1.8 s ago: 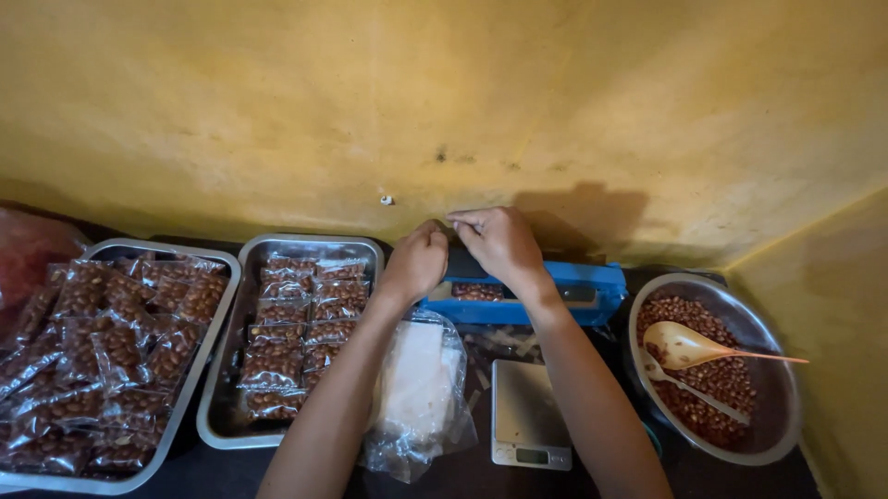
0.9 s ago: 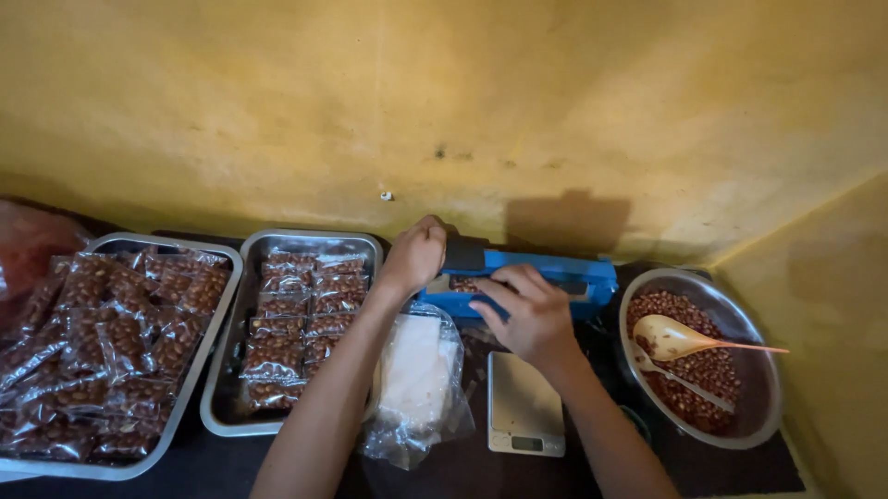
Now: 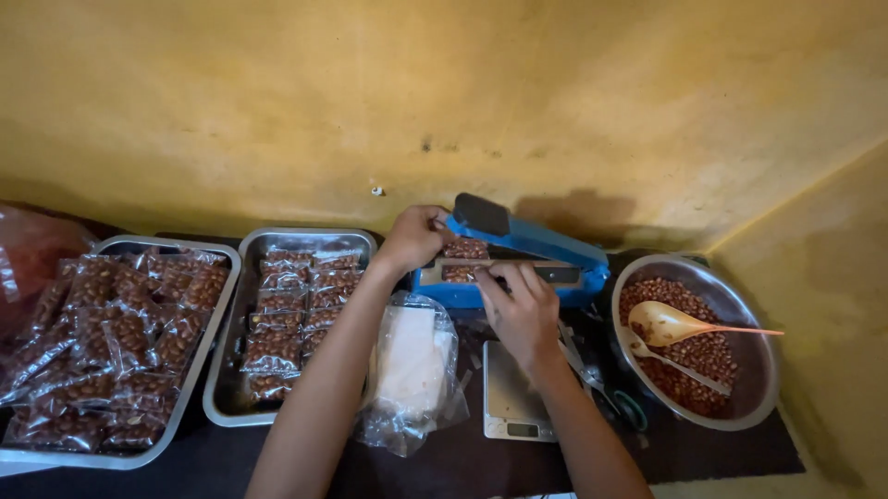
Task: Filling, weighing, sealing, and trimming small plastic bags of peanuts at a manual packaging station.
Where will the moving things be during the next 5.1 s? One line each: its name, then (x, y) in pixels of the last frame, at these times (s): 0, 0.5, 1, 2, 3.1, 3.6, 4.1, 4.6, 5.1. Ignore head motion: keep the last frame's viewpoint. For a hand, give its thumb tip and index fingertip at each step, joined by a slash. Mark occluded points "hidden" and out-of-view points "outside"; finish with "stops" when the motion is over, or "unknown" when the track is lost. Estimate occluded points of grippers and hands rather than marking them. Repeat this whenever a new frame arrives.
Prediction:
small clear peanut packet: (461, 273) (462, 274) (456, 306) (472, 351) (468, 355) (479, 336) (492, 339) (471, 341) (474, 349)
small clear peanut packet: (466, 248) (466, 252) (439, 284) (480, 330) (469, 337) (483, 319) (503, 318) (501, 348) (503, 354)
left hand: (453, 240)/(455, 230) (452, 244)/(450, 220) (421, 297)/(415, 279) (458, 343)/(456, 332) (457, 340)/(451, 337) (471, 325)/(464, 318) (485, 343)/(482, 297) (483, 345)/(487, 325) (492, 350)/(489, 322)
right hand: (483, 278)/(480, 279) (484, 276)/(479, 279) (478, 320)/(480, 287) (482, 355)/(491, 326) (482, 341)/(491, 338) (509, 321)/(509, 324) (515, 328)/(517, 317) (518, 335)/(510, 328) (498, 341)/(491, 337)

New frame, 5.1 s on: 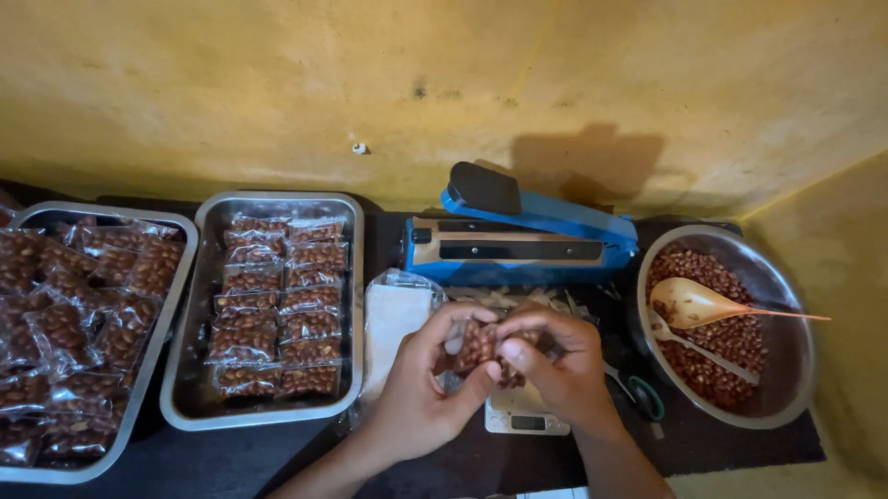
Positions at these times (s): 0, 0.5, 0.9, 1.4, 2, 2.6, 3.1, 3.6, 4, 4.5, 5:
small clear peanut packet: (477, 347) (473, 352) (473, 350) (497, 348) (519, 344) (511, 348) (482, 339) (522, 346) (537, 333) (471, 299) (397, 290)
small clear peanut packet: (513, 360) (512, 363) (513, 361) (538, 352) (518, 329) (512, 321) (494, 306) (560, 329) (591, 325) (517, 286) (440, 270)
scissors with black and teal handles: (630, 385) (630, 385) (630, 385) (630, 385) (630, 385) (630, 385) (630, 385) (641, 402) (664, 443) (586, 472) outside
left hand: (502, 363)/(498, 321) (497, 359)/(490, 339) (494, 361)/(486, 334) (518, 367)/(507, 333) (512, 350)/(506, 335) (507, 338)/(510, 337) (477, 321)/(485, 318) (553, 360)/(535, 335) (573, 349)/(560, 317) (504, 310)/(490, 282) (420, 301)/(415, 270)
right hand: (507, 341)/(498, 334) (505, 338)/(501, 344) (507, 336)/(501, 327) (590, 379)/(585, 367) (543, 344)/(548, 339) (529, 329)/(527, 328) (578, 371)/(575, 355) (610, 423)/(640, 396) (622, 424)/(615, 403) (602, 443)/(543, 411) (535, 442)/(495, 389)

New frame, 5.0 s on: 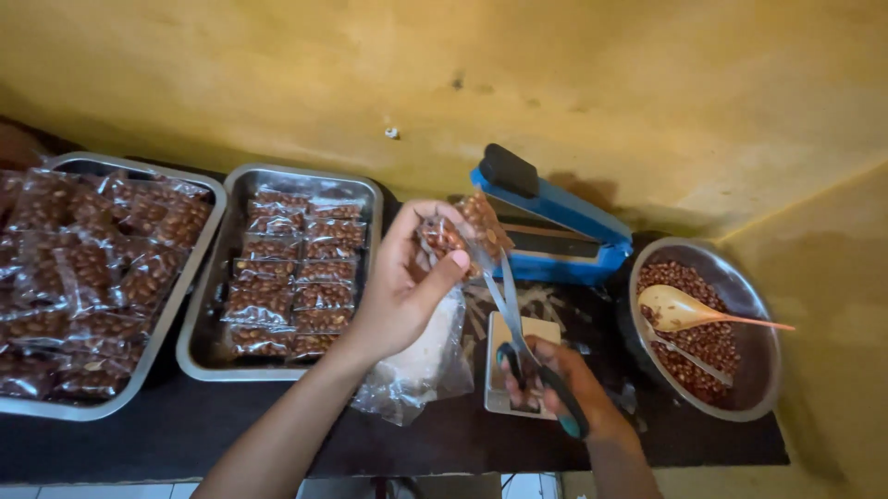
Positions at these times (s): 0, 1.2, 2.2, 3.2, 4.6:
small clear peanut packet: (444, 240) (429, 238) (430, 242) (428, 243) (432, 255)
small clear peanut packet: (484, 225) (472, 227) (475, 228) (473, 227) (466, 226)
scissors with black and teal handles: (520, 344) (496, 317) stops
left hand: (465, 249)/(460, 225) (445, 251)/(441, 219) (446, 256)/(446, 218) (447, 256)/(448, 217) (454, 274)/(433, 196)
right hand: (549, 399)/(504, 362) (528, 365)/(487, 337) (518, 369)/(494, 349) (502, 365)/(497, 351) (519, 366)/(498, 358)

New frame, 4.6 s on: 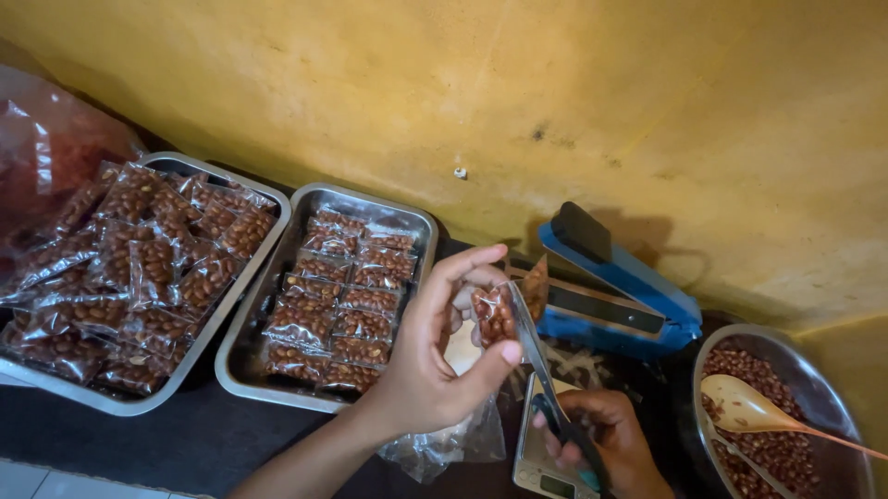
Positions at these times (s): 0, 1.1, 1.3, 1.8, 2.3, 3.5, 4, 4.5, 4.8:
small clear peanut packet: (493, 315) (504, 344) (508, 346) (514, 368) (517, 379) (523, 362) (523, 369) (517, 365) (514, 366)
small clear peanut packet: (534, 290) (532, 326) (530, 323) (536, 338) (542, 346) (549, 319) (552, 319) (543, 315) (539, 313)
left hand: (516, 342)/(501, 250) (523, 349)/(538, 304) (509, 337)/(535, 302) (507, 333)/(543, 316) (518, 334)/(549, 323) (517, 335)/(527, 323) (522, 340)/(538, 331) (519, 332)/(527, 320) (517, 329)/(522, 322)
right hand: (562, 447)/(535, 429) (571, 464)/(536, 437) (569, 466)/(538, 433) (568, 470)/(532, 433) (573, 467)/(530, 441) (575, 455)/(528, 442) (569, 459)/(525, 430) (560, 462)/(519, 439) (554, 454)/(517, 437)

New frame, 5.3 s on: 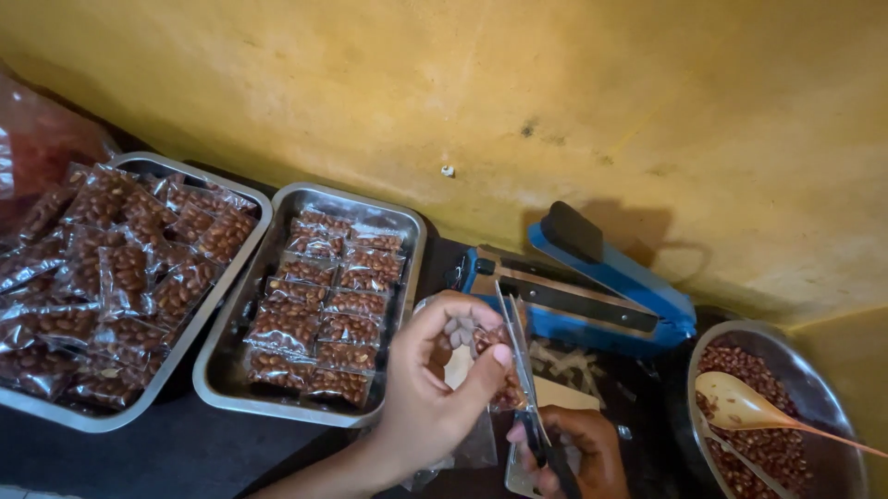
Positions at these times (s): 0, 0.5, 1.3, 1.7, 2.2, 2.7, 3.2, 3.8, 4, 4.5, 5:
small clear peanut packet: (502, 371) (484, 365) (481, 374) (481, 375) (479, 376) (475, 377) (473, 370) (499, 362) (554, 396) (557, 380) (546, 387)
small clear peanut packet: (520, 319) (499, 304) (524, 329) (524, 330) (522, 328) (519, 324) (516, 317) (438, 360) (414, 373) stops
scissors with black and teal handles: (530, 406) (516, 403) (521, 415) (521, 415) (518, 417) (517, 416) (516, 411) (613, 389) (627, 408) (639, 379) (631, 447)
left hand: (504, 343)/(500, 329) (485, 324)/(477, 319) (489, 333)/(498, 317) (488, 334)/(498, 314) (486, 333)/(495, 317) (482, 332)/(494, 313) (481, 320)/(494, 304) (486, 323)/(497, 320) (536, 368)/(518, 376) (547, 389)/(550, 387) (549, 405)/(549, 394)
right hand: (544, 462)/(508, 441) (530, 474)/(514, 448) (535, 470)/(520, 452) (539, 475)/(520, 457) (532, 473)/(516, 462) (528, 472)/(518, 460) (528, 471)/(522, 458) (611, 458)/(569, 412) (556, 435)/(583, 388) (561, 390)/(577, 376) (598, 490)/(616, 442)

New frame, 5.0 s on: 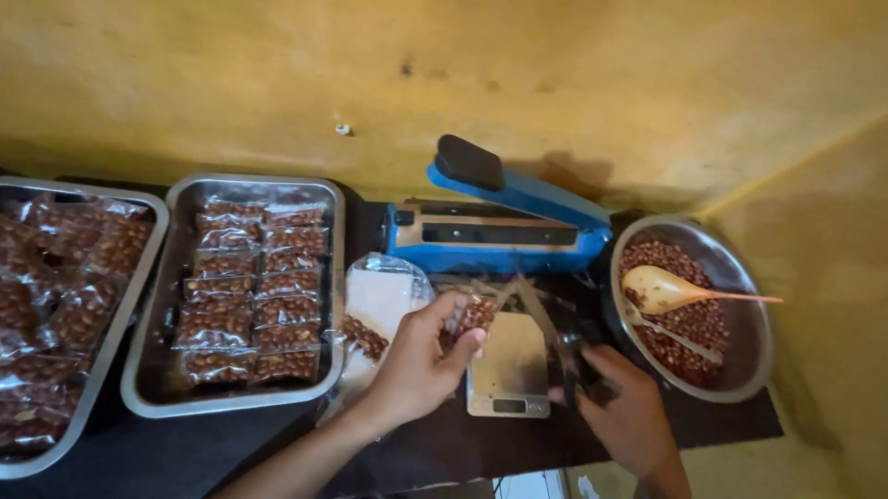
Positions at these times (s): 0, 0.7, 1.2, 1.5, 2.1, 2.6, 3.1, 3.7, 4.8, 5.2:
small clear peanut packet: (477, 315) (513, 354) (512, 352) (512, 352) (534, 371) (601, 346) (520, 322) (477, 312) (257, 368) hidden
small clear peanut packet: (364, 337) (364, 337) (369, 342) (375, 346) (506, 347) (527, 368) (527, 368) (509, 356) hidden hidden
scissors with black and teal handles: (559, 347) (591, 352) (586, 341) (596, 351) (574, 349) stops
left hand: (484, 330)/(485, 320) (504, 351)/(504, 330) (328, 351)/(371, 330) (341, 350)/(375, 336) (480, 343)/(494, 323) (511, 325)/(522, 310) (525, 332)/(530, 312) (487, 321)/(483, 301) (279, 401)/(281, 367) (311, 350)/(313, 319)
right hand: (551, 394)/(561, 349) (597, 381)/(610, 367) (581, 363)/(575, 344) (591, 368)/(585, 354) (516, 370)/(527, 350) (593, 360)/(612, 346) (565, 340)/(574, 315) (504, 352)/(512, 336) (346, 349)/(331, 342) (390, 384)/(395, 377)

